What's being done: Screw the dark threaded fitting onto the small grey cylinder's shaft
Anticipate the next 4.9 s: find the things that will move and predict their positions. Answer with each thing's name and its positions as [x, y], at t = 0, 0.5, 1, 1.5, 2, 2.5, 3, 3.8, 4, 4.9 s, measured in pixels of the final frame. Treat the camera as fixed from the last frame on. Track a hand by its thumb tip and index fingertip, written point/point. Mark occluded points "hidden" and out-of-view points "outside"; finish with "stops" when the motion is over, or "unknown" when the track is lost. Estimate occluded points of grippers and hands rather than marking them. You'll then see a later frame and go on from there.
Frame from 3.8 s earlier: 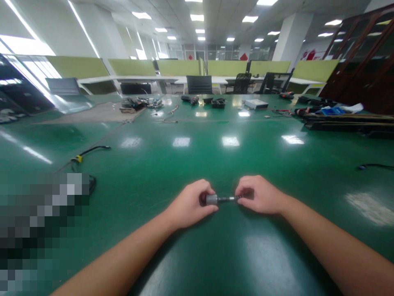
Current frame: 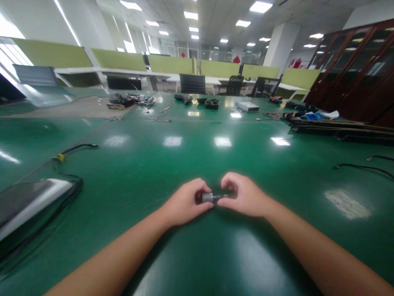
right hand: [220, 202]/[223, 193] [216, 201]/[214, 198] [218, 201]/[217, 199] [219, 201]/[219, 199] [221, 200]/[221, 198] [224, 200]/[223, 198] [227, 199]/[226, 198] [221, 199]/[221, 198] [219, 201]/[218, 198] [220, 201]/[216, 195]

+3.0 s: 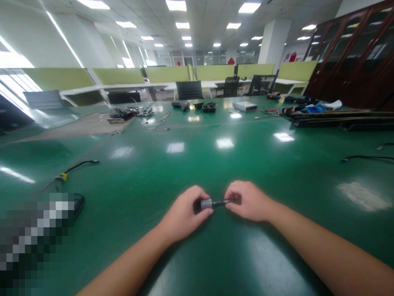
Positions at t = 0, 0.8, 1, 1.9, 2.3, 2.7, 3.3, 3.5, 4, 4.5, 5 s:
right hand: [229, 206]/[228, 204] [223, 207]/[223, 205] [221, 208]/[220, 206] [222, 208]/[217, 203] [220, 209]/[217, 206] [221, 208]/[218, 206] [222, 209]/[221, 206] [223, 208]/[222, 206] [227, 207]/[225, 206] [230, 206]/[228, 205] [236, 201]/[234, 201]

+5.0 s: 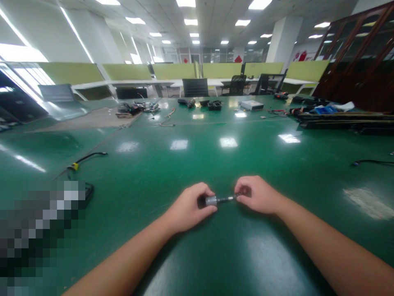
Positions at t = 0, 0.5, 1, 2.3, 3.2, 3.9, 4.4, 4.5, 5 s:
right hand: [239, 198]/[237, 198] [228, 202]/[227, 201] [222, 204]/[221, 202] [226, 205]/[222, 204] [230, 204]/[228, 203] [243, 201]/[239, 200] [237, 202]/[234, 201] [231, 203]/[228, 202] [223, 209]/[221, 204]

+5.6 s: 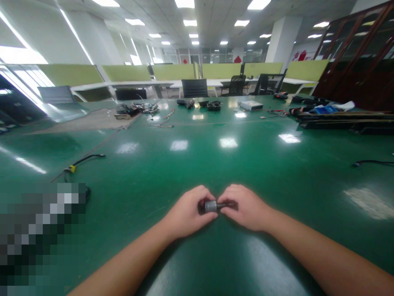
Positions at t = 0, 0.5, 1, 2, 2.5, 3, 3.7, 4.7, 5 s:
right hand: [223, 210]/[220, 208] [223, 210]/[220, 208] [225, 210]/[220, 209] [230, 209]/[227, 207] [233, 206]/[231, 205] [238, 205]/[235, 203] [221, 209]/[219, 207] stops

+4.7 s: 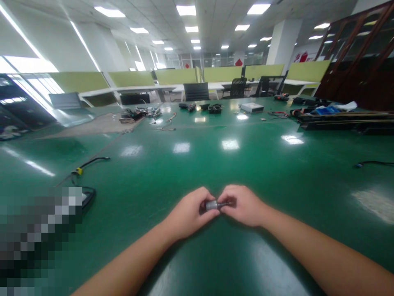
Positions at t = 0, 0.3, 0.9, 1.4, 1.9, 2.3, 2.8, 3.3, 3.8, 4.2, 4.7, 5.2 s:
right hand: [223, 209]/[219, 207] [222, 210]/[219, 208] [223, 209]/[221, 208] [224, 209]/[221, 208] [228, 208]/[227, 207] [231, 208]/[230, 207] [233, 206]/[231, 206] [237, 202]/[234, 201] [223, 207]/[221, 205] [221, 208]/[219, 206] stops

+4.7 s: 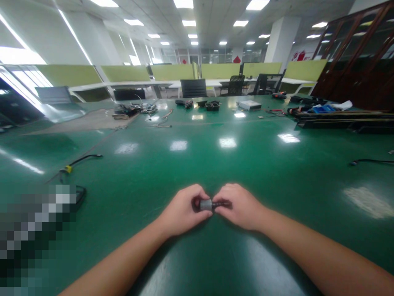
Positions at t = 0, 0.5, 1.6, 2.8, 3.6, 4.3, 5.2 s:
right hand: [217, 210]/[214, 207] [218, 210]/[215, 208] [223, 206]/[222, 205] [236, 203]/[235, 199] [218, 209]/[214, 205] stops

